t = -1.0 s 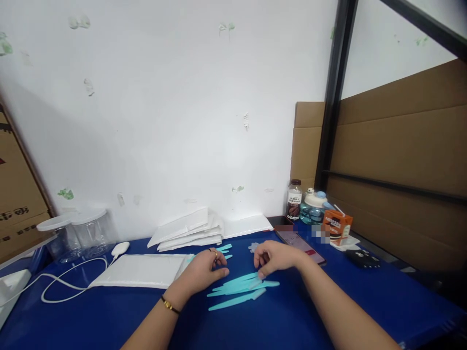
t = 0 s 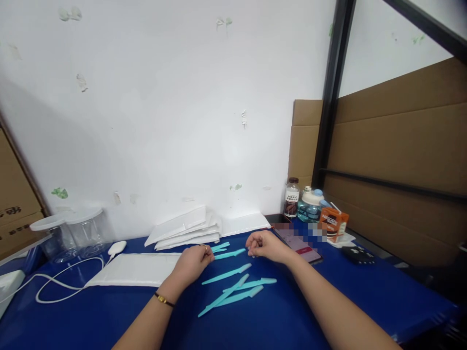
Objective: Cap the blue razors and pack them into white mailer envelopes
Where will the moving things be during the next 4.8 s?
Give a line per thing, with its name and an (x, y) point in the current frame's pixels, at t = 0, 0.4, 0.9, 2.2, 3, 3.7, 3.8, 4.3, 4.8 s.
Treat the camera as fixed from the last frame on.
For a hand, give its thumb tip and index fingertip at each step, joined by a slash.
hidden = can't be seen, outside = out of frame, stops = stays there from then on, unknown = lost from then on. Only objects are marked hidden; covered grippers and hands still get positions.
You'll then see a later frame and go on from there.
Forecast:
blue razor: (235, 298) (235, 298) (235, 298) (235, 298) (235, 298) (239, 296) (238, 289) (231, 273) (228, 275)
blue razor: (250, 285) (250, 285) (250, 285) (250, 285) (236, 268) (219, 263) (219, 263) hidden hidden
blue razor: (224, 296) (224, 296) (224, 296) (217, 256) hidden hidden hidden hidden hidden
blue razor: (227, 274) (226, 275) (222, 258) hidden hidden hidden hidden hidden hidden
clear razor cap: hidden hidden hidden (256, 289) (256, 289) (256, 290) (255, 285) (250, 265) (248, 256)
left hand: (215, 257)/(213, 263) (218, 268)/(214, 261) (209, 258)/(209, 265) (208, 256)/(209, 258) (226, 272)/(225, 275) (233, 313)/(231, 295) (226, 295)/(229, 294) (224, 272)/(222, 278) (220, 277)/(219, 281)
right hand: (247, 257)/(247, 250) (249, 269)/(247, 260) (249, 255)/(250, 257) (257, 248)/(255, 248) (256, 267)/(252, 268) (264, 300)/(256, 287) (259, 292)/(253, 285) (258, 265)/(257, 266) (254, 256)/(251, 253)

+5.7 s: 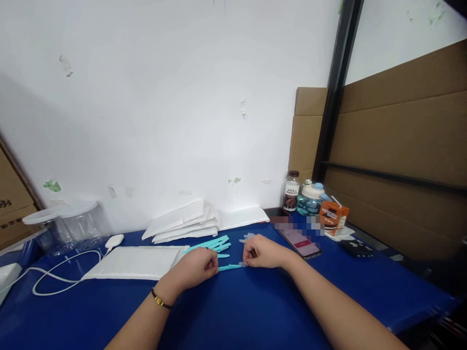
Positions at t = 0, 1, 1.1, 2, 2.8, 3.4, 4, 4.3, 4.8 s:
blue razor: (226, 267) (224, 283) stops
blue razor: hidden (213, 257) (213, 256) (228, 264) (227, 264) (227, 263) (224, 277) stops
blue razor: hidden hidden hidden hidden hidden hidden hidden (214, 251) (227, 260)
clear razor cap: (242, 264) (244, 277) stops
clear razor cap: hidden hidden (258, 246) (239, 261) (241, 261) (240, 262) (244, 271) stops
left hand: (216, 269)/(214, 273) (204, 257)/(208, 253) (203, 257)/(207, 253) (219, 267)/(217, 267) (219, 267)/(216, 269) (219, 268)/(216, 269) (220, 260)/(217, 255) (206, 252)/(206, 253) (218, 262)/(218, 267)
right hand: (248, 265)/(246, 266) (264, 244)/(259, 246) (266, 248)/(259, 246) (245, 267)/(244, 265) (249, 264)/(249, 263) (247, 266)/(247, 264) (251, 270)/(248, 268) (259, 241)/(254, 242) (256, 259)/(252, 253)

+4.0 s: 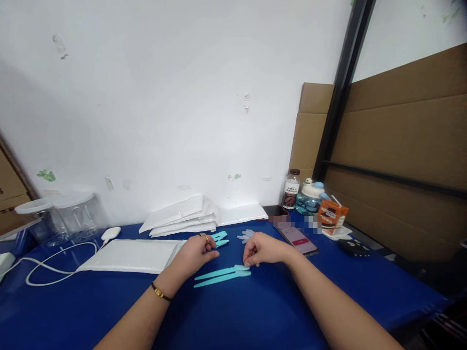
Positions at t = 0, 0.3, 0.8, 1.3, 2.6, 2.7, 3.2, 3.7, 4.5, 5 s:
blue razor: hidden (212, 246) (226, 256) (227, 256) (228, 265) stops
blue razor: hidden hidden hidden hidden hidden hidden (214, 248) (223, 243) (227, 247) (222, 272)
clear razor cap: hidden hidden (250, 249) (240, 254) (245, 262) (246, 260) (246, 260) (246, 260) (246, 260) hidden
left hand: (218, 255)/(215, 251) (204, 247)/(204, 248) (216, 257)/(216, 262) (217, 258)/(218, 262) (220, 263)/(219, 266) (213, 255)/(213, 255) (204, 244)/(203, 252) (218, 245)/(217, 252) (223, 249)/(223, 262) (205, 250)/(207, 250)
right hand: (249, 266)/(246, 264) (258, 238)/(253, 238) (255, 255)/(250, 249) (244, 257)/(240, 255) (245, 257)/(242, 256) (250, 240)/(246, 241) (249, 242)/(249, 245) (252, 236)/(248, 238) (242, 244)/(238, 246) (245, 236)/(243, 238)

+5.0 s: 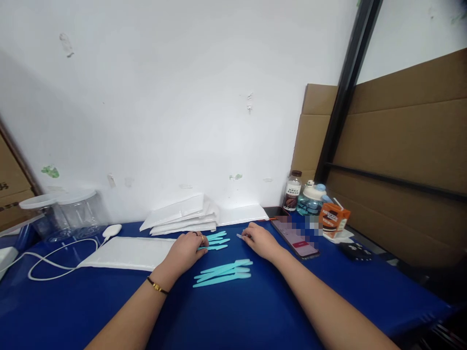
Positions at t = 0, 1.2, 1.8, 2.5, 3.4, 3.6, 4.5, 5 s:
blue razor: (212, 248) (226, 255) (215, 261) stops
blue razor: hidden hidden (214, 244) (215, 249) (216, 250) (216, 251) (220, 257) (220, 257)
blue razor: hidden hidden hidden hidden hidden hidden (210, 239) (214, 229)
left hand: (205, 249)/(207, 249) (217, 255)/(217, 259) (205, 245)/(206, 246) (201, 250)/(205, 252) (203, 250)/(206, 254) (204, 251)/(206, 255) (196, 242)/(199, 243) (202, 228)/(201, 236)
right hand: (245, 237)/(243, 238) (244, 247)/(240, 247) (249, 244)/(247, 245) (246, 237)/(242, 235) (243, 246)/(237, 247) (244, 245)/(236, 247) (256, 232)/(255, 231) (254, 228)/(251, 229)

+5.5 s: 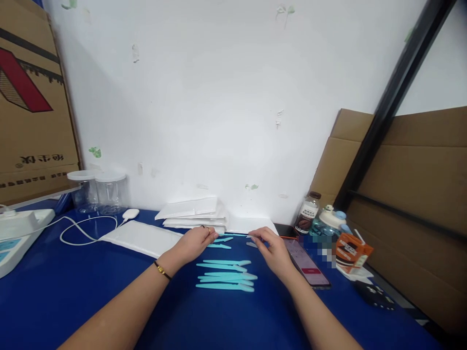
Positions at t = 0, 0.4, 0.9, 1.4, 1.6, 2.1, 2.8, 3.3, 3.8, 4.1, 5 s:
blue razor: (229, 234) (230, 244) (225, 261) (225, 261) (225, 261) (225, 261) (225, 261) hidden hidden hidden hidden
blue razor: (219, 246) (219, 246) (219, 247) (222, 245) (222, 245) (224, 247) (224, 254) (224, 254) (224, 254) (224, 254) hidden
clear razor cap: (251, 244) (251, 244) (251, 244) (248, 255) (251, 256) (244, 247) (240, 255) (240, 255) (240, 255) (240, 255) hidden
clear razor cap: hidden hidden hidden hidden hidden hidden (270, 253) (257, 250) (249, 246) (244, 247) hidden
left hand: (219, 233)/(210, 245) (224, 240)/(216, 253) (209, 248)/(210, 248) (212, 245)/(211, 245) (212, 245)/(211, 245) (216, 247)/(214, 247) (211, 243)/(213, 238) (208, 239)/(209, 244) (211, 241)/(212, 246) (215, 242)/(215, 247) (216, 272)/(222, 268)
right hand: (255, 237)/(250, 237) (248, 246)/(242, 244) (255, 246)/(252, 242) (254, 247)/(251, 250) (257, 255)/(251, 253) (250, 249)/(249, 252) (268, 242)/(264, 242) (262, 253)/(260, 252) (251, 246)/(249, 249) (249, 248)/(245, 250) (239, 279)/(231, 269)

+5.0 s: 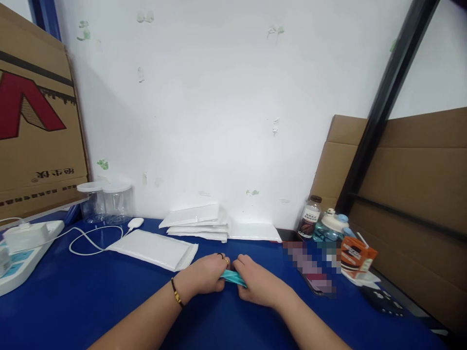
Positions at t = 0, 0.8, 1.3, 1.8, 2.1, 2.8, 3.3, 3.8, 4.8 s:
bunch of blue razors: (233, 278) (241, 276) (253, 253) (258, 255) (269, 254) (268, 244) (250, 239) (244, 230) (210, 204)
white mailer envelope: (153, 250) (153, 250) (153, 250) (151, 251) (150, 251) (187, 264) (180, 262) (174, 260) (168, 246)
left hand: (220, 279)/(225, 275) (232, 283)/(230, 276) (248, 271)/(257, 262) (168, 281)/(189, 236) (168, 281)/(188, 240) (227, 271)/(233, 241) (218, 289)/(238, 236) (219, 261)/(224, 212) (206, 233)/(187, 189)
right hand: (243, 286)/(235, 277) (248, 283)/(239, 264) (237, 257)/(238, 242) (251, 242)/(252, 244) (258, 241)/(258, 243) (265, 220)/(268, 232) (249, 216)/(250, 224) (246, 213)/(240, 217) (196, 194)/(195, 201)

